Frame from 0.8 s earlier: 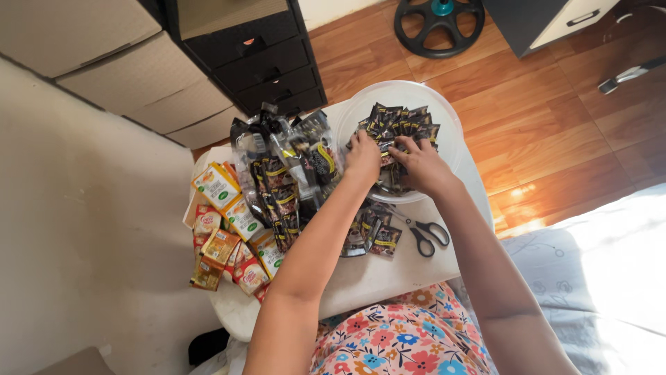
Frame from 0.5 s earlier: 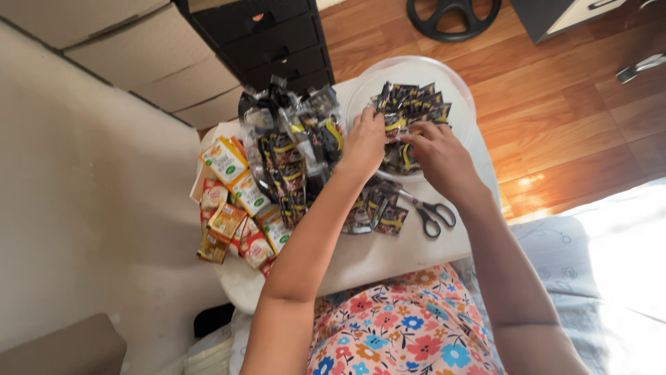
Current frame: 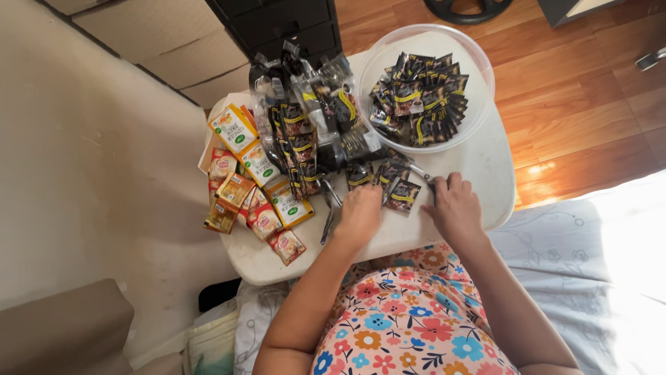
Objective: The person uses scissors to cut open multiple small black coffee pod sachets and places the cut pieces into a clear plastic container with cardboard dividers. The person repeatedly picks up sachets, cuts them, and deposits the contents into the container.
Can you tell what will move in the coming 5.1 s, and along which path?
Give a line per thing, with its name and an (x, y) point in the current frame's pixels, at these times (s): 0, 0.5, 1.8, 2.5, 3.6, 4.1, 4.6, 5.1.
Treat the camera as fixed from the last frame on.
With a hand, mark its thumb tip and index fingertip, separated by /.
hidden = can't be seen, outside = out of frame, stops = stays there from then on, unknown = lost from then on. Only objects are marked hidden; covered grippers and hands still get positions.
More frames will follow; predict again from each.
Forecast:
black-handled scissors: (427, 178) (431, 179) (399, 222) (393, 216) (385, 217) (404, 219) (417, 198) (382, 208)
strip of black coffee sachets: (356, 179) (354, 187) (334, 194) (344, 201) (349, 200) (339, 203) (328, 215) (337, 227)
black coffee sachet: hidden hidden (351, 156) (366, 173) (376, 190) (363, 176) (389, 188) (383, 186)
left hand: (376, 200)/(379, 195) (363, 194)/(352, 189) (353, 188)/(348, 159) (363, 202)/(366, 171) (367, 211)/(374, 179) (357, 211)/(359, 171) (353, 182)/(344, 176) (361, 171)/(357, 159)
right hand: (422, 208)/(437, 180) (435, 194)/(444, 183) (397, 253)/(385, 223) (386, 246)/(377, 221) (380, 243)/(376, 226) (395, 243)/(391, 223) (398, 203)/(404, 190) (370, 222)/(366, 204)

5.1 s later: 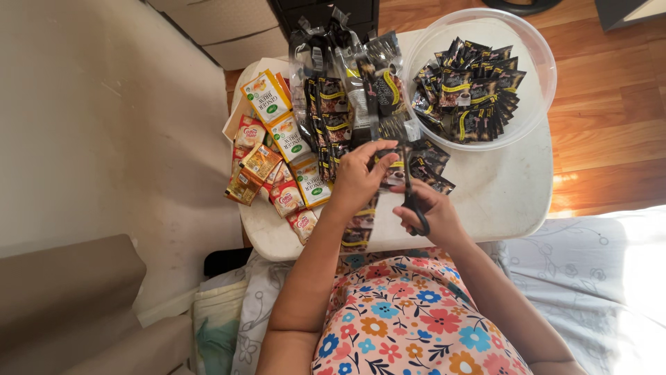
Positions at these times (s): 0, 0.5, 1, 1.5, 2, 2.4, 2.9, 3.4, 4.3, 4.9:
black-handled scissors: (410, 198) (432, 205) (417, 211) (414, 209) (411, 209) (405, 208) (411, 207) (449, 190) (437, 203) (418, 213)
strip of black coffee sachets: (363, 211) (361, 209) (360, 211) (361, 210) (359, 208) (358, 210) (356, 208) (360, 207) (373, 181) (373, 191)
black coffee sachet: (390, 167) (393, 149) (402, 158) (404, 163) (403, 164) (406, 168) (403, 163) (428, 167) (443, 162) (443, 162)
left hand: (397, 157)/(393, 144) (388, 183)/(387, 163) (391, 190)/(395, 159) (390, 195)/(400, 163) (388, 195)/(398, 162) (388, 197)/(400, 165) (387, 196)/(396, 157) (389, 181)/(387, 163) (380, 175)/(375, 148) (387, 200)/(399, 157)
right hand: (396, 211)/(393, 192) (412, 226)/(416, 198) (409, 236)/(399, 208) (408, 240)/(395, 208) (403, 234)/(396, 215) (397, 232)/(386, 209) (402, 230)/(398, 216) (426, 193)/(435, 177) (412, 206)/(426, 179) (410, 237)/(399, 209)

